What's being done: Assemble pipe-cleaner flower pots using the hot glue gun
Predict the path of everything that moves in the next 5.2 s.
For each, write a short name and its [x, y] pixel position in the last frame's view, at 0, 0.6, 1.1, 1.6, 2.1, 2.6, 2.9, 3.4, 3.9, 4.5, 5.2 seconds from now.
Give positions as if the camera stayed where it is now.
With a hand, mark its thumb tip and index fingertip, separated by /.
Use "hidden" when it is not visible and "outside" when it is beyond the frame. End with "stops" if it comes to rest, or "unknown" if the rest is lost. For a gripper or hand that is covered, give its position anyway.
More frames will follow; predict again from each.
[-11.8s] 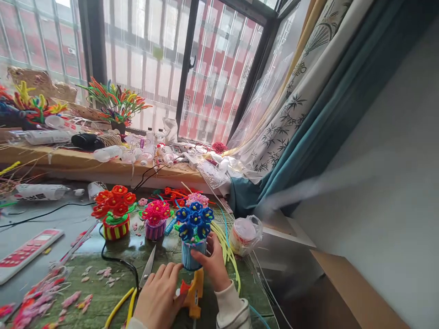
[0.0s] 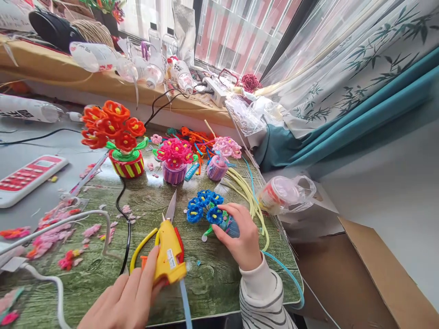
blue pipe-cleaner flower pot: [214, 214] [212, 214] [212, 214] [212, 213] [214, 215] [215, 214] [227, 222] [241, 224] [238, 219] [237, 210] [234, 158]
right hand: [217, 222]/[219, 209] [213, 223]/[216, 210] [212, 223]/[215, 210] [212, 223]/[215, 210] [215, 227]/[223, 206] [220, 238]/[227, 212] [218, 242]/[236, 220] [217, 236]/[243, 222] [217, 230]/[243, 219] [224, 226]/[248, 214] [214, 177]/[244, 167]

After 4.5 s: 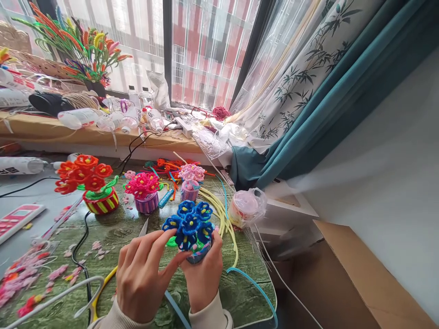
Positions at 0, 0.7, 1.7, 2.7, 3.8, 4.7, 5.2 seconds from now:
blue pipe-cleaner flower pot: [191, 231] [175, 188] [165, 165] [161, 172] [163, 174] [165, 180] [184, 228]
left hand: [183, 247]/[173, 232] [159, 201]/[148, 182] [153, 174]/[144, 158] [156, 174]/[142, 160] [158, 176]/[144, 162] [158, 185]/[143, 171] [178, 237]/[165, 222]
right hand: [187, 249]/[208, 234] [168, 205]/[194, 193] [161, 186]/[182, 174] [163, 199]/[179, 184] [165, 200]/[179, 184] [171, 208]/[183, 190] [186, 257]/[200, 236]

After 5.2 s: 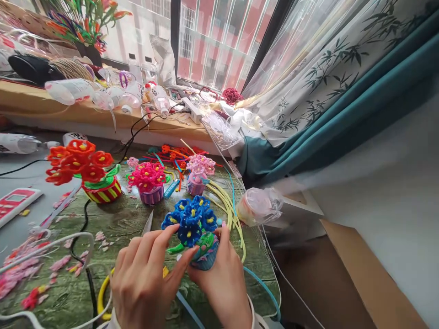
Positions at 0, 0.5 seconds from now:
blue pipe-cleaner flower pot: [195, 230] [198, 245]
left hand: [191, 244]/[177, 226] [196, 257]/[182, 241]
right hand: [195, 258]/[211, 237] [201, 274]/[213, 250]

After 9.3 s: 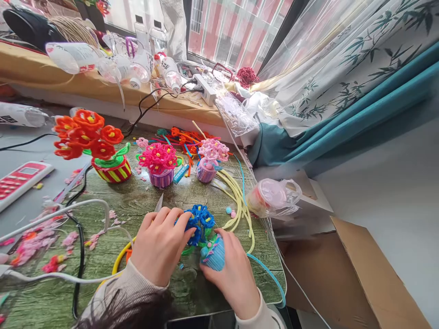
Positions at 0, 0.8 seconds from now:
blue pipe-cleaner flower pot: [205, 237] [222, 214]
left hand: [191, 222]/[189, 219] [222, 231]/[212, 216]
right hand: [209, 264]/[214, 234] [200, 224]/[225, 215]

